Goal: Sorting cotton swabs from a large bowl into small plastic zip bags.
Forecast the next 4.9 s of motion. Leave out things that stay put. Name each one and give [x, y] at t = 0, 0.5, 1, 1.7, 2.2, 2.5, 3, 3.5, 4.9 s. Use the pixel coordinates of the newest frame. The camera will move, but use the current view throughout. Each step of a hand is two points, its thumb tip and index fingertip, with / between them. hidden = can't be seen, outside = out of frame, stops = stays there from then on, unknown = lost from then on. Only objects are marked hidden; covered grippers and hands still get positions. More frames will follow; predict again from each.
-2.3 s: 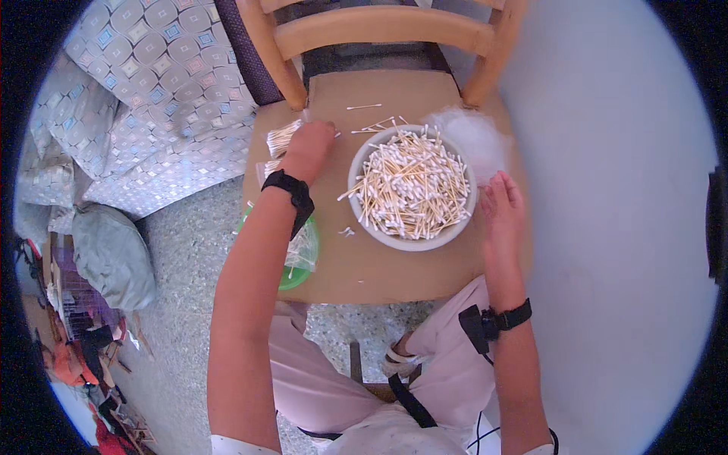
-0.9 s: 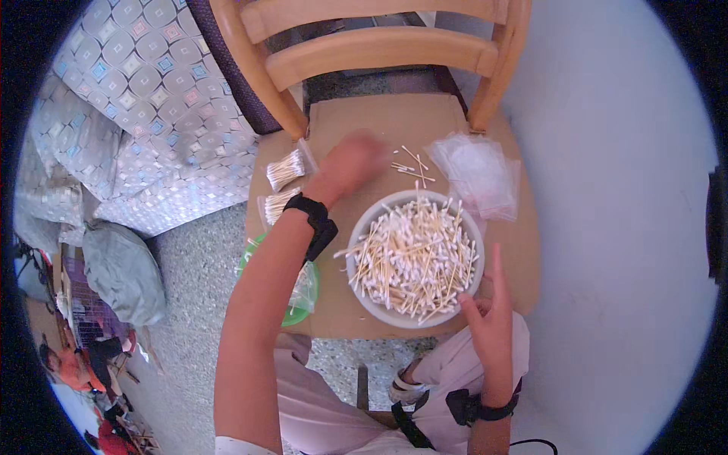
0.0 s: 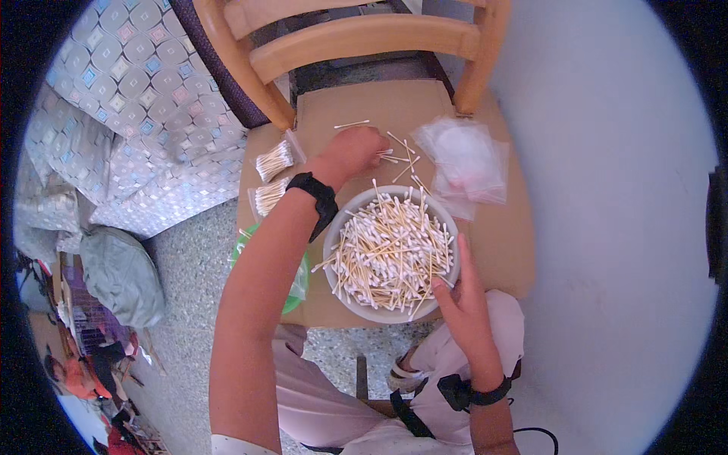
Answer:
small bunch of cotton swabs: [390, 157] [391, 151] [385, 151] [379, 110] [423, 253] [418, 243] hidden hidden hidden
small bunch of cotton swabs: [407, 162] [407, 162] [407, 162] [407, 162] [407, 162] [407, 162] [407, 162] [420, 186] [403, 159]
left hand: [377, 159]/[375, 154] [377, 156]/[375, 153] [373, 157]/[368, 152] [370, 130]/[361, 124] [420, 264]/[418, 246] [410, 255]/[418, 236] [399, 145]/[423, 131] [407, 185]/[422, 182] [391, 170]/[384, 164]

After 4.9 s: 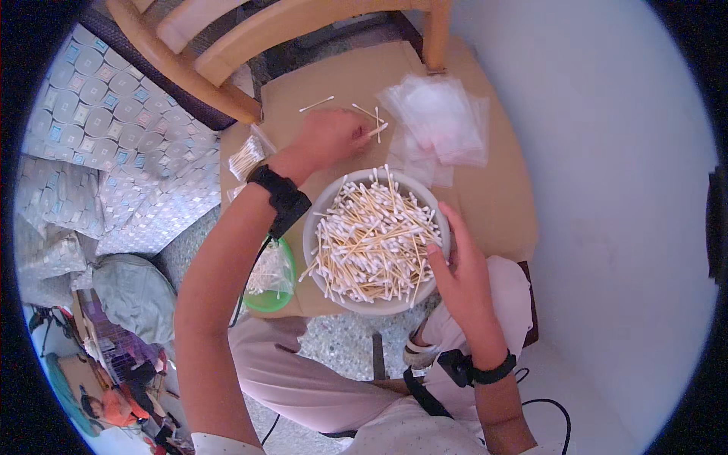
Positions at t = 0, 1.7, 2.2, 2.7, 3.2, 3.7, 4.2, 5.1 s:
large white bowl of cotton swabs: [377, 241] [371, 242] [366, 243] [365, 242] [366, 237] [365, 240] [374, 250] [380, 191]
small bunch of cotton swabs: [375, 129] [339, 102] [327, 101] [320, 91] [320, 91] [328, 86] hidden hidden
single cotton swab: [316, 104] [316, 104] [316, 104] [316, 104] [316, 104] [325, 82] hidden hidden
left hand: [364, 142]/[356, 137] [335, 112]/[338, 104] [317, 108]/[314, 106] [312, 94]/[312, 91] [312, 95]/[312, 92] [319, 91]/[317, 89] [387, 242]/[400, 222] [276, 251]/[267, 229]
right hand: [431, 249]/[443, 210] [429, 251]/[440, 211] [434, 249]/[440, 216] [435, 254]/[440, 220] [433, 254]/[438, 219] [431, 255]/[436, 220] [434, 234]/[445, 198] [474, 170]/[475, 163]

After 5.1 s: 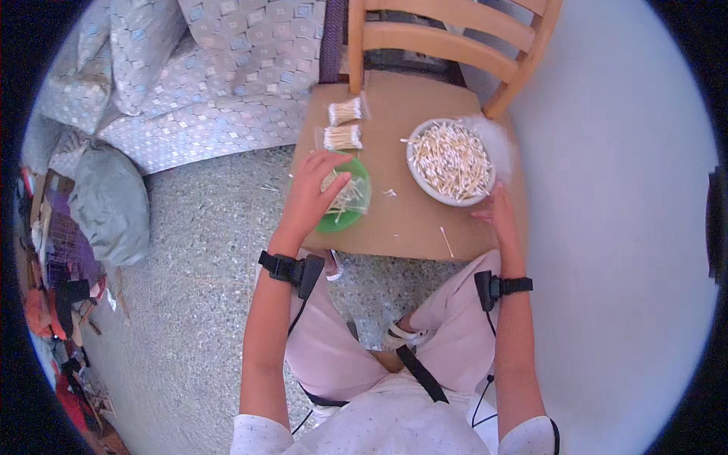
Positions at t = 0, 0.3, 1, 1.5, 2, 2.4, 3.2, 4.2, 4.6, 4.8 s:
small green bowl of cotton swabs: [338, 192] [338, 192] [338, 192] [338, 192] [350, 175] [338, 178] [371, 175] [366, 182] [375, 178] [375, 178]
single cotton swab: [447, 241] [441, 242] [485, 184] hidden hidden hidden hidden hidden hidden hidden
left hand: [346, 179]/[347, 159] [357, 170]/[357, 157] [362, 225]/[368, 180] [308, 178]/[309, 161] [326, 169]/[328, 158] [299, 171]/[290, 157] [360, 173]/[347, 134] [385, 182]/[378, 142] [396, 184]/[388, 148] [406, 178]/[402, 148]
right hand: [490, 189]/[489, 189] [445, 249]/[458, 247] [473, 178]/[476, 178] [506, 250]/[512, 242] [478, 282]/[484, 260] [413, 278]/[411, 259] [399, 181]/[404, 177] [437, 174]/[442, 157] [441, 173]/[450, 154] [456, 166]/[460, 152]

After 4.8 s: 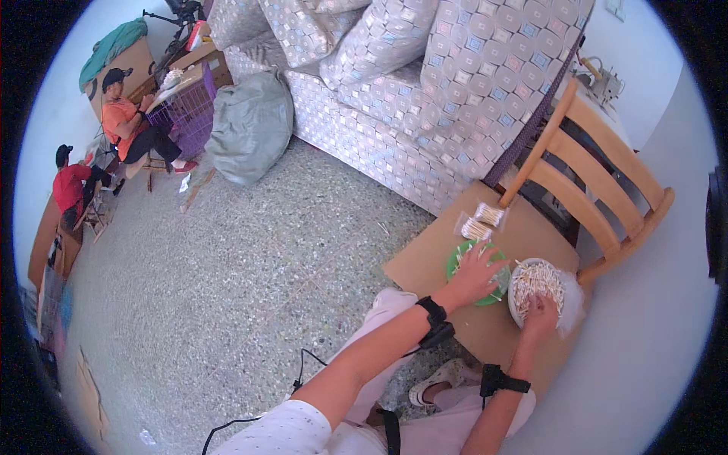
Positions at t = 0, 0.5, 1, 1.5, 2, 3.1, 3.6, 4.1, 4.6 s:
a few cotton swabs: hidden hidden hidden [551, 310] [512, 304] [504, 277] [474, 277] [494, 274] [509, 279]
left hand: [493, 288]/[506, 264] [500, 290]/[508, 274] [506, 289]/[513, 284] [491, 279]/[497, 270] [500, 306]/[507, 293] [486, 269]/[487, 269] [478, 262]/[480, 261] [479, 263]/[482, 261] [485, 283]/[487, 272]
right hand: [532, 301]/[541, 293] [538, 308]/[545, 305] [534, 313]/[540, 302] [544, 308]/[546, 300] [510, 296]/[511, 288] [511, 281]/[501, 275] [476, 287]/[465, 293] [497, 277]/[496, 278] [527, 281]/[525, 276]

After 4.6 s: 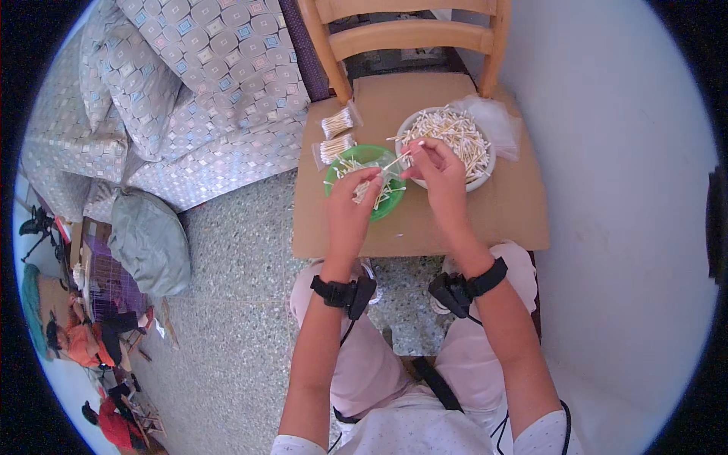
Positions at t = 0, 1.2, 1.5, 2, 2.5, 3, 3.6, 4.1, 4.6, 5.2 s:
small clear zip bag: [388, 171] [388, 171] [388, 171] [391, 164] [379, 162] [367, 165] [352, 171] [387, 154] [408, 165] [408, 169]
a few cotton swabs: [397, 160] [419, 149] [416, 147] [406, 152] [394, 157] [398, 161] hidden hidden hidden hidden
left hand: [380, 185]/[373, 174] [406, 165]/[404, 161] [404, 160]/[400, 157] [391, 153]/[386, 137] [360, 154]/[371, 154] [343, 154]/[347, 146] [324, 164]/[332, 157] [363, 154]/[370, 146] [431, 187]/[407, 141] [420, 175]/[411, 160]
right hand: [413, 147]/[409, 144] [435, 141]/[433, 131] [425, 147]/[422, 138] [415, 158]/[410, 147] [408, 156]/[408, 145] [395, 173]/[405, 154] [416, 164]/[413, 153] [455, 153]/[457, 138] [436, 163]/[432, 144] [429, 164]/[420, 146]

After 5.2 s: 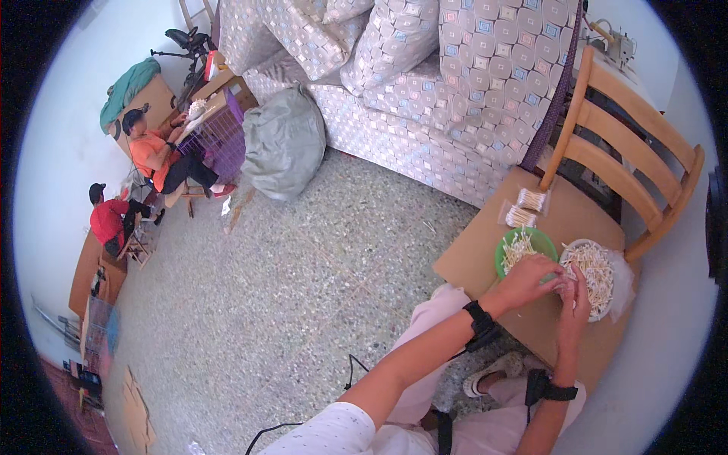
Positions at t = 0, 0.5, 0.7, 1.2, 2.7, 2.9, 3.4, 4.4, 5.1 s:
a few cotton swabs: hidden hidden hidden hidden [590, 298] [587, 297] [578, 295] [577, 291] [512, 294]
left hand: [557, 287]/[558, 272] [553, 307]/[563, 286] [545, 296]/[548, 283] [542, 281]/[542, 275] [498, 295]/[503, 285] [501, 292]/[506, 285] [509, 283]/[511, 275] [493, 280]/[504, 272] [502, 278]/[509, 273]
right hand: [568, 284]/[571, 267] [569, 293]/[569, 272] [563, 288]/[566, 267] [564, 288]/[567, 270] [587, 294]/[589, 289] [583, 290]/[585, 285] [573, 289]/[573, 284] [573, 285]/[573, 281] [516, 288]/[510, 283]

